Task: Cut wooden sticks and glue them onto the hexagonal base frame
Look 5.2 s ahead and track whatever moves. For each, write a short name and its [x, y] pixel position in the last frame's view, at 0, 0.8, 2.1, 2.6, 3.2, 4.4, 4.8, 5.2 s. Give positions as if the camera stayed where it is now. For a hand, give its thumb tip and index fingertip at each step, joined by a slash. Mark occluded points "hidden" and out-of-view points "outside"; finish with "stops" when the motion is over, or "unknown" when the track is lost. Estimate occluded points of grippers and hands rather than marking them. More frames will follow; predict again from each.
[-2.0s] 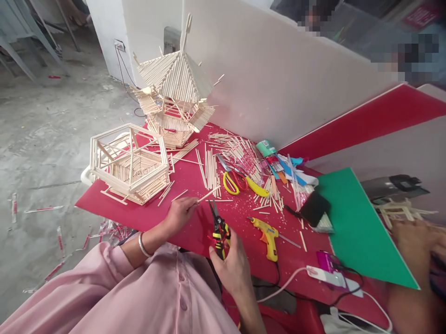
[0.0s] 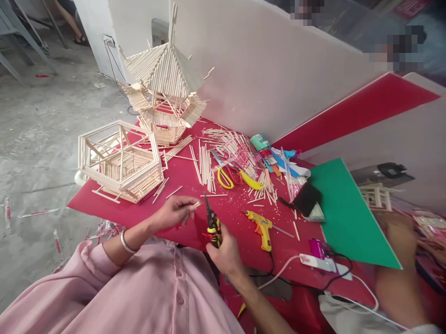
black and yellow cutting pliers: [213, 225] [216, 215] [219, 211] stops
thin wooden stick: [195, 206] [184, 195] hidden [184, 191] [182, 190] [189, 202] hidden hidden
left hand: [200, 207]/[193, 217] [185, 195]/[184, 199] unknown
right hand: [210, 246]/[208, 229] [215, 229]/[224, 210] unknown

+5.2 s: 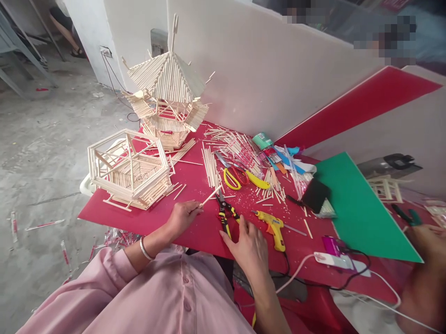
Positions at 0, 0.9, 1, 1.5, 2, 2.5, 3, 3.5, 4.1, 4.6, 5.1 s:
black and yellow cutting pliers: [226, 213] [228, 235] [226, 234] [216, 226] [217, 225] [218, 229] [222, 233] [228, 237] [268, 199] [217, 213] [223, 219]
thin wooden stick: hidden hidden hidden hidden hidden hidden hidden hidden [198, 194] [190, 194] [186, 203]
thin wooden stick: [210, 196] [210, 194] [211, 194] [214, 198] [220, 203] [227, 203] [234, 204] [227, 197] [200, 194] [192, 193] [200, 203]
left hand: [201, 208]/[202, 214] [202, 208]/[201, 213] [202, 208]/[202, 212] [199, 208]/[201, 214] [201, 210]/[204, 215] [205, 211]/[202, 222] [209, 214]/[205, 224] [212, 208]/[206, 216] [204, 196]/[198, 202] [195, 196]/[190, 201] [188, 205]/[188, 211]
right hand: [224, 231]/[239, 215] [225, 254]/[226, 233] [227, 251]/[233, 227] [220, 244]/[228, 218] [220, 244]/[227, 219] [219, 249]/[220, 219] [222, 252]/[221, 220] [227, 257]/[220, 231] [261, 211]/[244, 202] [216, 223]/[228, 205] [203, 193]/[197, 196]

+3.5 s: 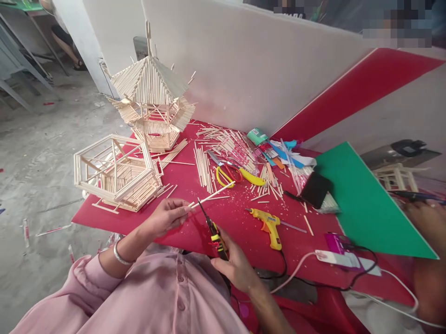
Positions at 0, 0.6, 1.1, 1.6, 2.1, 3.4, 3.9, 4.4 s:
black and yellow cutting pliers: [215, 236] [255, 195] [208, 212] [212, 217] stops
thin wooden stick: hidden [185, 193] [178, 194] [174, 203] [172, 203] stops
thin wooden stick: [212, 195] [188, 194] [181, 193] [189, 203] hidden [175, 204] stops
left hand: [194, 207]/[191, 215] [190, 196]/[186, 201] [182, 196]/[179, 201] [176, 205]/[177, 211] [170, 204]/[174, 205] [174, 204]/[175, 210] [173, 206]/[174, 212] [171, 206]/[173, 208]
right hand: [214, 256]/[209, 230] [248, 208]/[233, 200] [208, 222]/[219, 203] [189, 192]/[186, 196] [178, 196]/[175, 195] unknown

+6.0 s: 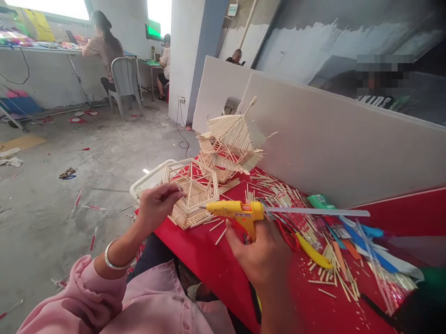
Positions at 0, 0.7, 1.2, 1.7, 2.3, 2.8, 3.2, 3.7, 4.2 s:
yellow hot glue gun: [240, 213] [218, 203] stops
right hand: [233, 219]/[244, 217] [222, 211]/[229, 202] stops

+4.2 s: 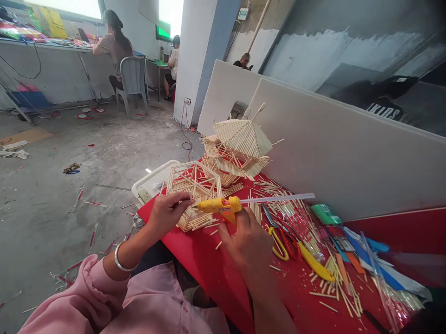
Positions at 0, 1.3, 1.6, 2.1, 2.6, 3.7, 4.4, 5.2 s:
yellow hot glue gun: [223, 207] [232, 222] [230, 220] [230, 220] [230, 219] [229, 220] [243, 262] [273, 297]
right hand: [228, 217]/[234, 207] [225, 230]/[224, 229] [224, 229]/[221, 228] [222, 229]/[220, 229] [222, 229]/[220, 228] [222, 229]/[219, 229] [241, 272]/[238, 269] [275, 311]/[271, 312]

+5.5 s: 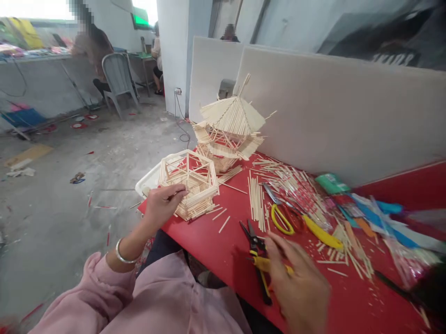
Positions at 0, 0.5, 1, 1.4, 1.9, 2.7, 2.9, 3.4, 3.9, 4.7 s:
thin wooden stick: [186, 190] [188, 187] [187, 188] [187, 187] [186, 188] [186, 190] [186, 190] [187, 190] [194, 185] [184, 189]
left hand: [185, 191]/[188, 192] [185, 192]/[191, 190] [184, 192]/[191, 191] [183, 193]/[189, 191] [182, 194]/[188, 192] [183, 194]/[189, 194] [184, 194]/[190, 194] [184, 193]/[190, 194] [180, 189]/[186, 187] [174, 193]/[178, 190]
right hand: [270, 246]/[266, 236] [190, 188]/[185, 180] [189, 187]/[183, 183] [189, 187]/[184, 183] [189, 188]/[184, 185] [190, 190]/[185, 187] [189, 189]/[184, 187] [190, 189]/[184, 186] [202, 186]/[200, 185] [191, 188]/[189, 185]

